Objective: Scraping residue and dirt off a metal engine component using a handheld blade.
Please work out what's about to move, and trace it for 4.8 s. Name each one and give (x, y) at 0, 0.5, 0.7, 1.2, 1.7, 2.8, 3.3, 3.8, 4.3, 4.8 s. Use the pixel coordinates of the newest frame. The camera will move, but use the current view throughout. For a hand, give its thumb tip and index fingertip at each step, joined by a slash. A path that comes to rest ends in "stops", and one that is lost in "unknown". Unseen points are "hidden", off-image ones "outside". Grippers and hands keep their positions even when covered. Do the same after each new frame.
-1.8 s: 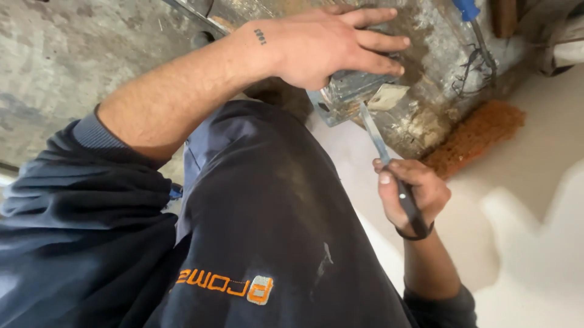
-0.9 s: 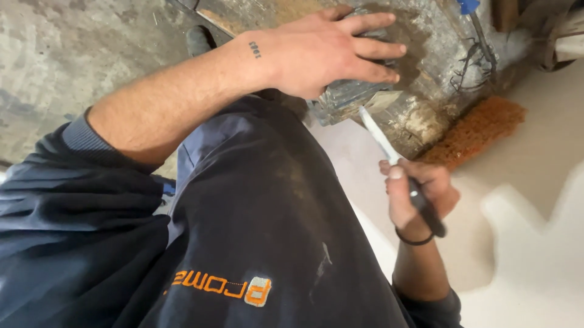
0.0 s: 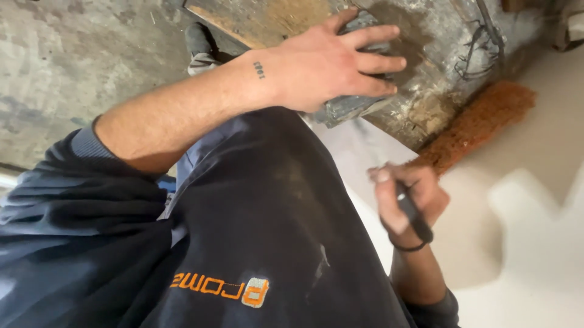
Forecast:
black-handled knife: (393, 182) (393, 182) (391, 181) (393, 181) (377, 187) (445, 142) (386, 200) (381, 205) (391, 184) (394, 196)
gray finned metal motor housing: (356, 71) (362, 72) (363, 73) (369, 77) (370, 76) (381, 104) (370, 98) (366, 98) stops
left hand: (327, 90)/(393, 91) (331, 89)/(397, 92) (335, 89)/(397, 92) (338, 94)/(401, 90) (335, 91)/(400, 92) (342, 95)/(414, 89) (324, 94)/(398, 89) (320, 96)/(394, 94) stops
right hand: (384, 169)/(394, 176) (389, 171)/(395, 176) (387, 172)/(392, 177) (387, 170)/(394, 177) (367, 173)/(381, 184) (432, 148)/(440, 128) (373, 187)/(386, 190) (367, 188)/(382, 196) (380, 166)/(392, 181) (384, 177)/(394, 187)

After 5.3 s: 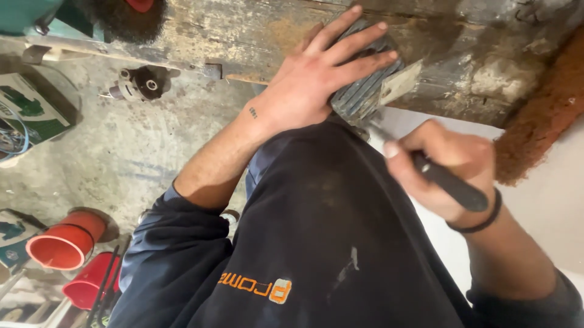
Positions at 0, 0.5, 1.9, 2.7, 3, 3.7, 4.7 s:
black-handled knife: (415, 159) (417, 159) (400, 171) (421, 180) (402, 182) (417, 189) (402, 187)
left hand: (328, 92)/(394, 55) (325, 89)/(393, 57) (328, 97)/(391, 55) (343, 96)/(392, 51) (334, 92)/(390, 51) (334, 92)/(393, 53) (329, 96)/(393, 52)
right hand: (392, 138)/(411, 149) (389, 147)/(405, 157) (377, 162)/(395, 171) (399, 170)/(417, 185) (378, 175)/(400, 188) (395, 164)/(413, 181) (390, 165)/(408, 179)

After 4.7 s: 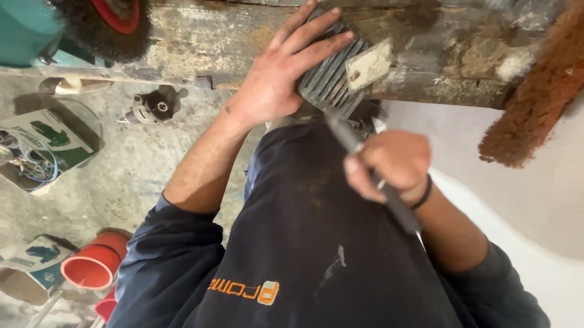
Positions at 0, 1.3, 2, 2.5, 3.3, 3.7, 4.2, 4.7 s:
black-handled knife: (369, 169) (394, 108) (357, 158) (406, 111) (368, 130) (409, 100) (381, 131) (439, 113)
left hand: (300, 89)/(348, 36) (304, 95)/(345, 25) (305, 105)/(343, 26) (298, 103)/(343, 32) (295, 99)/(342, 33) (294, 97)/(341, 31) (298, 99)/(341, 30) (300, 118)/(333, 47)
right hand: (353, 148)/(375, 160) (367, 90)/(384, 104) (346, 126)/(359, 136) (384, 90)/(392, 103) (343, 97)/(370, 115) (391, 78)/(402, 103) (354, 106)/(376, 119) (447, 91)/(422, 102)

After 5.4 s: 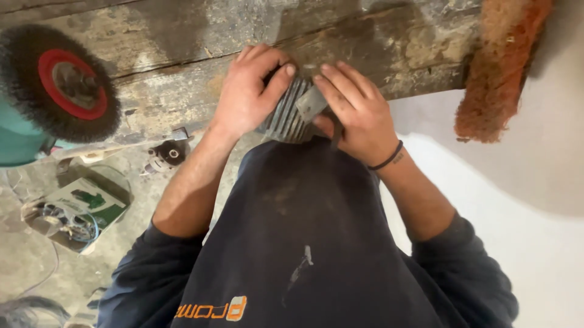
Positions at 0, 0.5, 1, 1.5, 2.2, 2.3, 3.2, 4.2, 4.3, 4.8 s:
black-handled knife: (337, 130) (325, 125) (325, 124) (320, 127) (330, 141) (322, 136) (416, 112) (361, 85) (358, 87) (343, 93)
gray finned metal motor housing: (294, 104) (290, 103) (288, 109) (284, 110) (284, 104) (286, 102) (282, 111) (265, 112) (264, 111) (265, 107)
left hand: (289, 72)/(289, 63) (282, 69)/(281, 67) (280, 67)/(276, 69) (279, 65)/(272, 68) (268, 61)/(267, 62) (266, 58)/(268, 57) (282, 62)/(272, 78) (274, 112)/(260, 126) (275, 112)/(260, 126) (279, 107)/(261, 122)
right hand: (318, 110)/(319, 76) (302, 112)/(320, 73) (305, 119)/(323, 76) (297, 121)/(325, 89) (316, 129)/(329, 121) (306, 137)/(328, 123) (427, 86)/(409, 91) (365, 90)/(358, 74) (360, 103)/(358, 76) (342, 100)/(342, 82)

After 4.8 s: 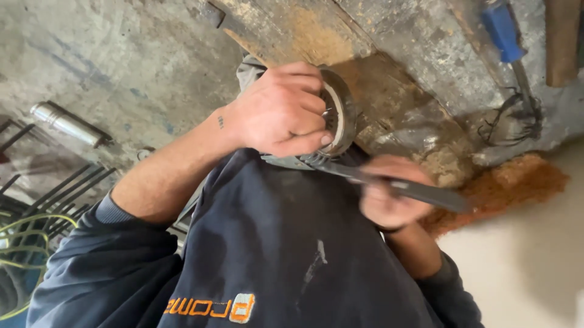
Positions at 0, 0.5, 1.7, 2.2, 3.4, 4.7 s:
black-handled knife: (383, 182) (403, 181) (418, 189) (420, 172) (406, 165) (374, 193)
gray finned metal motor housing: (312, 122) (311, 123) (307, 127) (300, 128) (291, 134) (284, 136)
left hand: (327, 139)/(294, 129) (327, 126)/(297, 124) (327, 132)/(297, 128) (326, 132)/(299, 128) (328, 137)/(306, 131) (329, 140)/(300, 130)
right hand: (380, 190)/(388, 170) (404, 186)/(403, 166) (401, 194)/(410, 172) (396, 173)/(406, 160) (385, 156)/(396, 148) (355, 188)/(371, 170)

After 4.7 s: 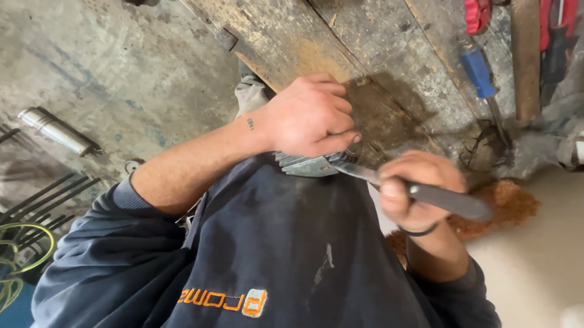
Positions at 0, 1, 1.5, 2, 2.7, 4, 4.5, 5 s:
black-handled knife: (403, 186) (416, 178) (407, 160) (440, 144) (419, 153) (391, 145) (442, 153) (394, 148)
right hand: (388, 181)/(398, 167) (420, 176)/(415, 164) (394, 152)/(396, 145) (410, 138)/(417, 140) (409, 147)/(415, 147) (384, 142)/(382, 138) (472, 147)/(459, 140) (393, 145)/(398, 137)

